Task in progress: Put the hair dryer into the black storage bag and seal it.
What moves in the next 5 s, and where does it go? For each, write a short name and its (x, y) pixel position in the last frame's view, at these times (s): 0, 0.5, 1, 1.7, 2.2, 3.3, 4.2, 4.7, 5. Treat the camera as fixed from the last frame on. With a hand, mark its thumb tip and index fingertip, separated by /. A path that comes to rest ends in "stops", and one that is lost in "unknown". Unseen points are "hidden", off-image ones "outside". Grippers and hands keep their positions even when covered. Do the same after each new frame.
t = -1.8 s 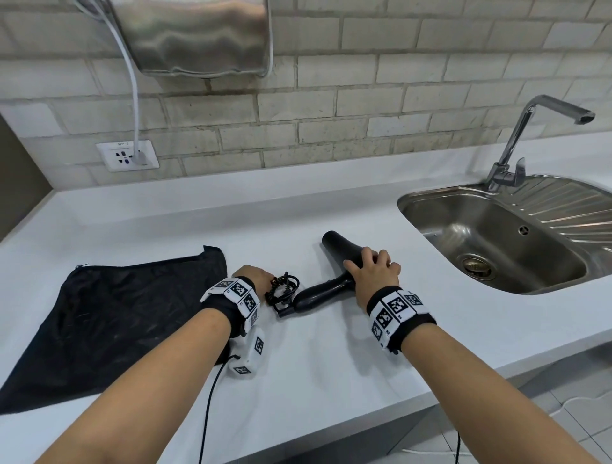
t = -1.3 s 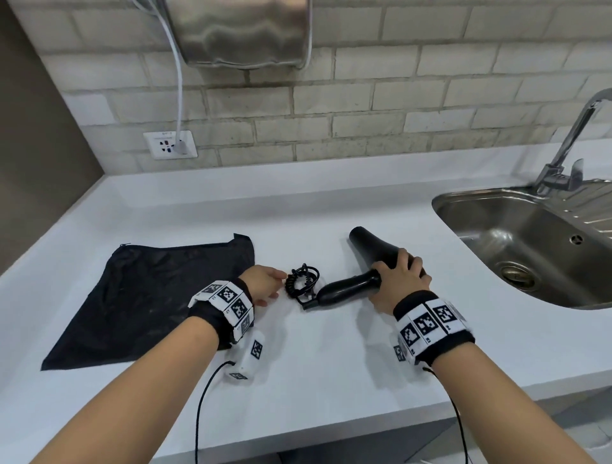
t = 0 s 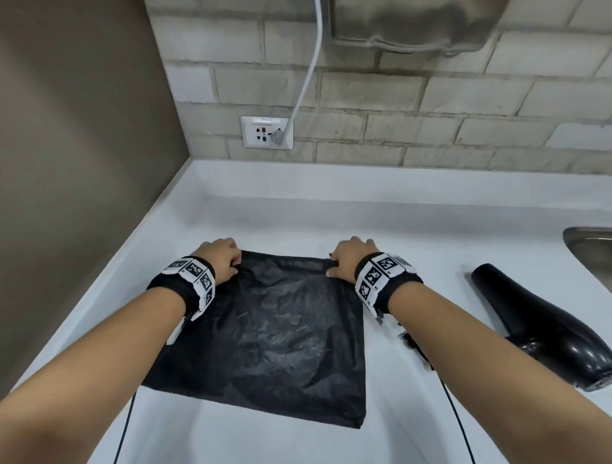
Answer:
black zippered storage bag: (273, 335) (299, 316) (334, 295) (343, 271) (363, 289) (341, 309) (336, 306) (347, 291) (375, 299)
left hand: (236, 271)/(235, 269) (280, 231)/(267, 249) (275, 248)/(292, 255) (299, 239)/(284, 235) (293, 272)/(311, 269) (282, 299)/(305, 277) (284, 312)/(285, 259) (309, 294)/(299, 253) (337, 299)/(328, 260)
right hand: (327, 268)/(336, 262) (368, 242)/(358, 250) (395, 233)/(408, 226) (414, 270)/(386, 255) (436, 261)/(430, 254) (407, 293)/(392, 278) (409, 276)/(421, 254) (437, 332)/(475, 338) (423, 342)/(462, 353)

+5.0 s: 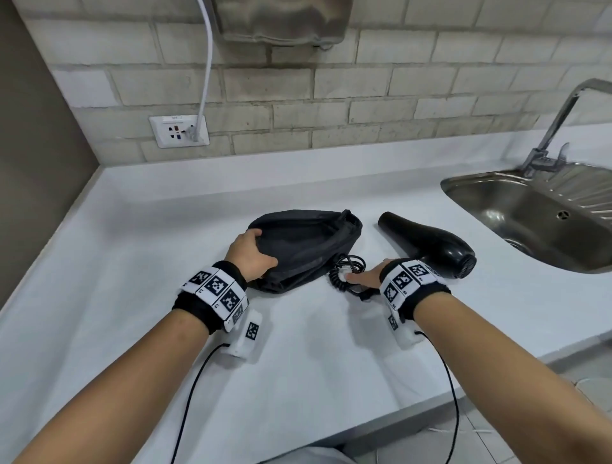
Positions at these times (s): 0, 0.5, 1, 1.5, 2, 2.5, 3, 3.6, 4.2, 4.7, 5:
black hair dryer with coiled cord: (427, 246) (423, 239) (418, 174) (339, 177) (319, 197) (325, 202) (317, 205) (320, 194) (321, 197) (280, 201) (271, 199)
black zippered storage bag: (301, 247) (308, 247) (307, 252) (307, 276) (300, 269) (302, 271) (298, 258) (307, 237) (313, 242) (312, 232) (315, 222)
left hand: (273, 260)/(260, 231) (277, 259)/(268, 232) (262, 255)/(275, 229) (262, 266)/(289, 243) (264, 219)/(269, 230) (260, 245)/(273, 211) (265, 205)/(279, 184) (290, 169)/(300, 153) (313, 235)/(315, 167) (281, 227)/(275, 162) (273, 227)/(261, 169)
right hand: (348, 276)/(380, 279) (362, 278)/(386, 273) (380, 247)/(392, 230) (341, 262)/(340, 239) (348, 281)/(334, 249) (339, 253)/(346, 231) (343, 252)/(342, 228) (337, 249)/(324, 213) (332, 248)/(326, 220) (394, 210)/(386, 211) (404, 157)/(399, 157)

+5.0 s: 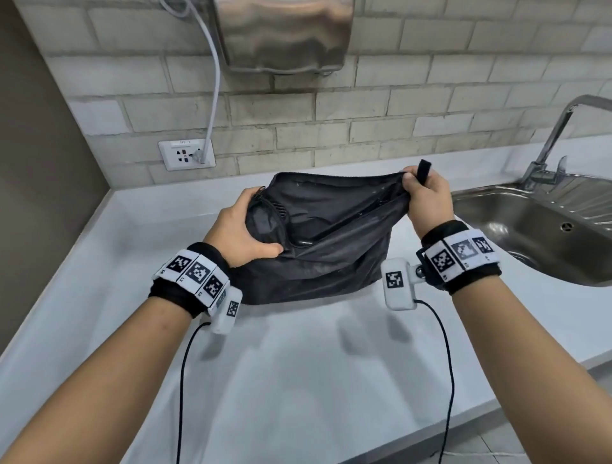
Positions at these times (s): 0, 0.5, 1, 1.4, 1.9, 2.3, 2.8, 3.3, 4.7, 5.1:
black zippered storage bag: (320, 241) (316, 248) (328, 229) (314, 239) (316, 243) (285, 251) (303, 246) (298, 248) (287, 253) (273, 241)
left hand: (280, 248)/(267, 191) (285, 255)/(270, 197) (287, 255)/(270, 202) (265, 220)/(273, 224) (251, 218)/(264, 210) (216, 206)/(238, 205) (223, 198)/(232, 201) (211, 195)/(225, 201) (215, 234)/(224, 213) (202, 254)/(201, 210)
right hand: (405, 177)/(400, 177) (366, 194)/(363, 185) (261, 211)/(258, 193) (260, 204)/(256, 204) (254, 198)/(258, 206) (351, 204)/(354, 213) (405, 181)/(404, 189) (388, 180)/(393, 182) (372, 223)/(355, 219) (331, 199)/(321, 182)

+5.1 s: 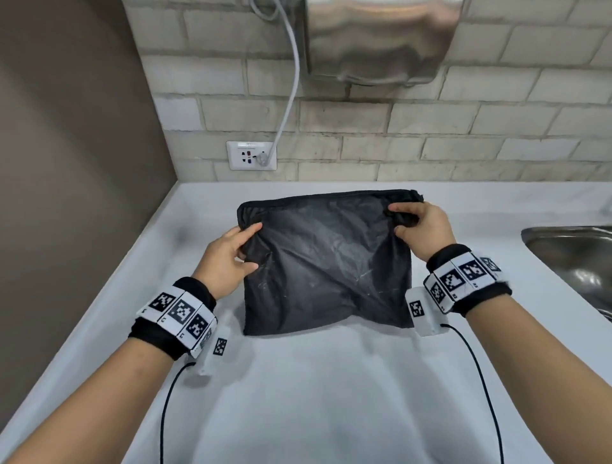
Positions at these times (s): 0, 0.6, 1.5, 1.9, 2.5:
black zippered storage bag: (327, 263) (267, 252) (248, 233) (242, 230) (242, 227)
left hand: (254, 265)/(260, 221) (202, 232)/(205, 212) (197, 214)/(190, 190) (213, 250)/(222, 211) (209, 247)/(221, 210)
right hand: (398, 228)/(389, 206) (323, 213)/(309, 206) (283, 211)/(287, 202) (261, 241)/(259, 229) (282, 222)/(289, 217)

